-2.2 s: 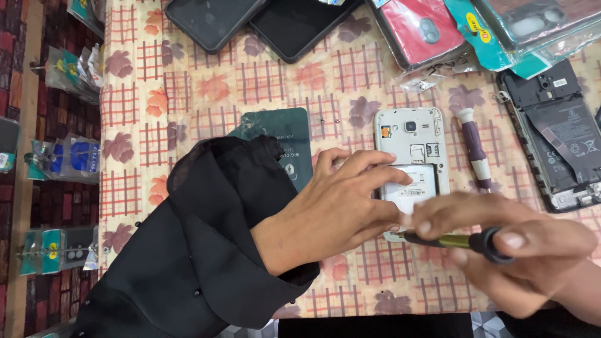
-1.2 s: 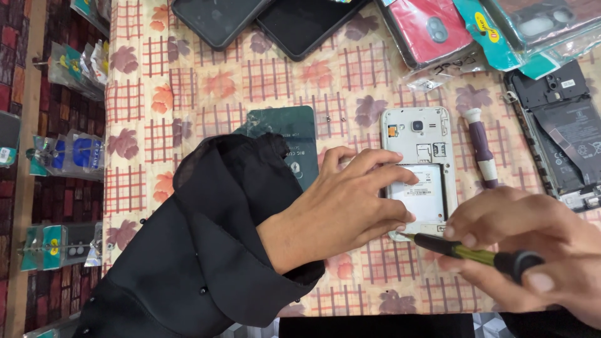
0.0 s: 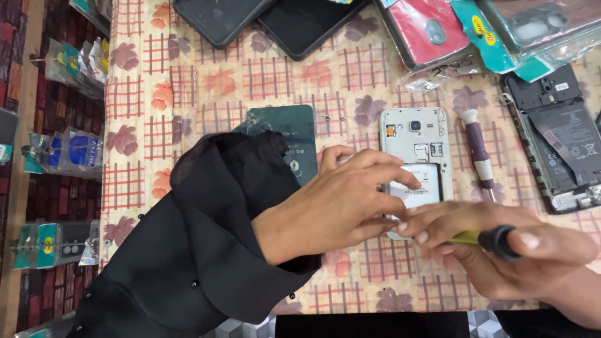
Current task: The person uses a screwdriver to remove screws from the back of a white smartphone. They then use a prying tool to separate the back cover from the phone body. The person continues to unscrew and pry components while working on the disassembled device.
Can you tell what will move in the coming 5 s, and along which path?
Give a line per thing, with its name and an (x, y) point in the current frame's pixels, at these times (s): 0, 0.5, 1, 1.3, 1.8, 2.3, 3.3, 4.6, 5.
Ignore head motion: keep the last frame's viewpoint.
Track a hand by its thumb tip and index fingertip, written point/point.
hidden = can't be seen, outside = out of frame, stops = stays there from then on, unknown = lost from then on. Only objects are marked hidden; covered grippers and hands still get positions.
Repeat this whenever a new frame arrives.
green and black screwdriver: (460, 238) (462, 252) (472, 247) (478, 248) (512, 272) (526, 239) (536, 221) (527, 217) (522, 206)
left hand: (389, 236)/(395, 229) (383, 239)/(391, 235) (384, 238)/(390, 228) (385, 237)/(395, 228) (391, 235)/(390, 231) (398, 226)/(391, 222) (387, 237)/(375, 234) (396, 235)/(415, 216) (400, 236)/(415, 214)
right hand: (477, 246)/(437, 235) (462, 260)/(498, 257) (467, 257)/(479, 248) (464, 242)/(441, 223) (484, 264)/(474, 242) (529, 256)/(512, 223) (535, 255)/(542, 208) (520, 227)/(547, 198) (503, 219)/(516, 177)

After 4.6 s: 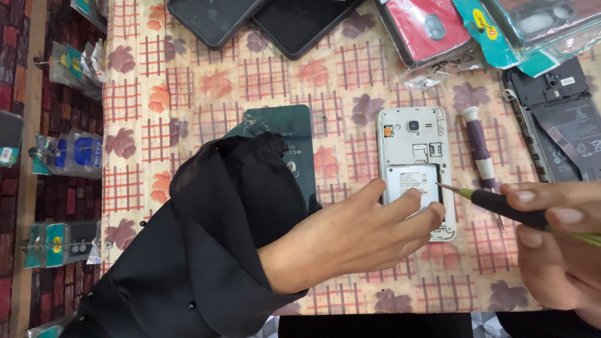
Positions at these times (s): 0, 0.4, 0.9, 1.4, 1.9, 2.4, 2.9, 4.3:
green and black screwdriver: (535, 217) (530, 206) (487, 202) (482, 201) (481, 193) (483, 196) (483, 198) (514, 200)
left hand: (400, 237)/(419, 217) (403, 237)/(418, 215) (409, 236)/(420, 210) (387, 234)/(384, 230) (394, 229)/(390, 216) (402, 231)/(401, 212) (390, 235)/(402, 204) (356, 154)/(363, 144)
right hand: (527, 228)/(557, 198) (510, 219)/(523, 176) (470, 230)/(527, 185) (474, 238)/(527, 187) (462, 216)/(528, 171) (461, 215)/(488, 157) (462, 217)/(530, 187) (470, 218)/(589, 194)

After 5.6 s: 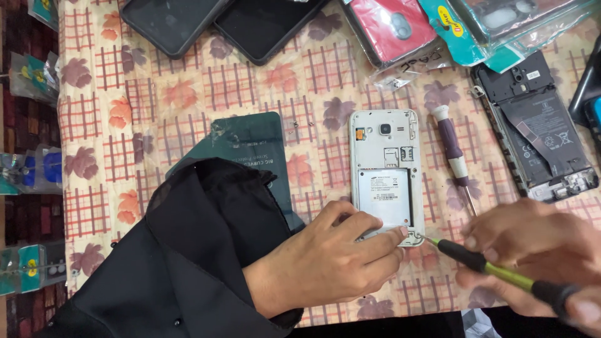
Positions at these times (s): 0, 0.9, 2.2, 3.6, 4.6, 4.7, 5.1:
green and black screwdriver: (495, 269) (495, 249) (504, 244) (536, 272) outside (597, 228) (563, 250)
left hand: (390, 266)/(389, 254) (391, 263)/(389, 252) (386, 266)/(387, 254) (406, 256)/(410, 251) (352, 258)/(351, 244) (308, 221)/(298, 206) (288, 136)/(280, 119)
right hand: (478, 290)/(533, 290) (478, 274)/(528, 254) (480, 261)/(552, 236) (507, 291)/(512, 273) (581, 239)/outside (574, 233)/outside (505, 243)/(546, 226)

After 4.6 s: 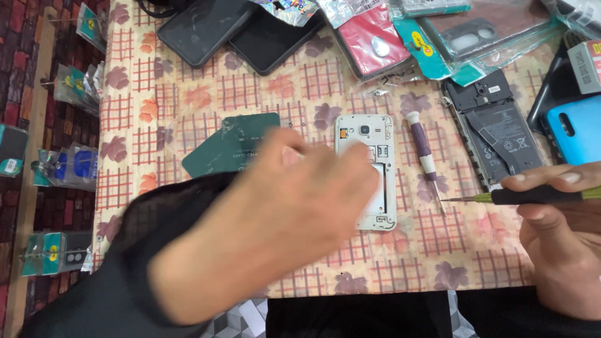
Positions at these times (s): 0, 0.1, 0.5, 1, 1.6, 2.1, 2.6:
green and black screwdriver: (545, 196) (542, 196) (510, 208) (499, 207) (459, 188) (427, 215) (464, 220)
white smartphone housing: (365, 172) (365, 172) (365, 172) (365, 172) (365, 172) (372, 172) (388, 180)
left hand: (334, 197)/(333, 183) (300, 160)/(293, 146) (288, 117)/(283, 104) (332, 173)/(325, 143) (349, 232)/(352, 199) (370, 241)/(366, 202) (344, 181)/(336, 133)
right hand: (529, 207)/(555, 200) (525, 203)/(551, 194) (466, 208)/(496, 190) (471, 226)/(466, 188) (425, 208)/(427, 186) (387, 235)/(392, 217) (401, 240)/(413, 216)

